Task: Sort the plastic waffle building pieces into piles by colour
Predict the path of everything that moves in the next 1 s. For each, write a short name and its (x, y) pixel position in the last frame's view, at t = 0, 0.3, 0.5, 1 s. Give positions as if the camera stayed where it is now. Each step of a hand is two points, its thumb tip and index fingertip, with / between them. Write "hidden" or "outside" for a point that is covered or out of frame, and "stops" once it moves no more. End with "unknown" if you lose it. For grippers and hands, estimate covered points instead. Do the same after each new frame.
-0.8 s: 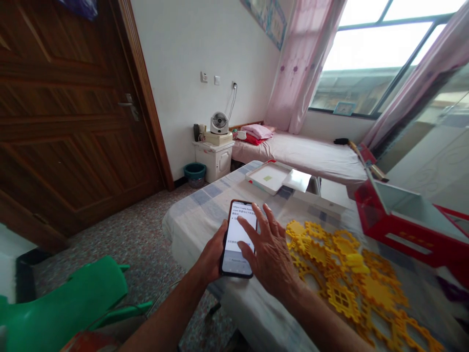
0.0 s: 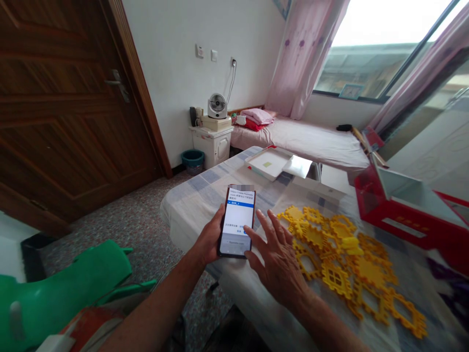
right hand: (251, 248)/(246, 229) (259, 245)/(255, 227) stops

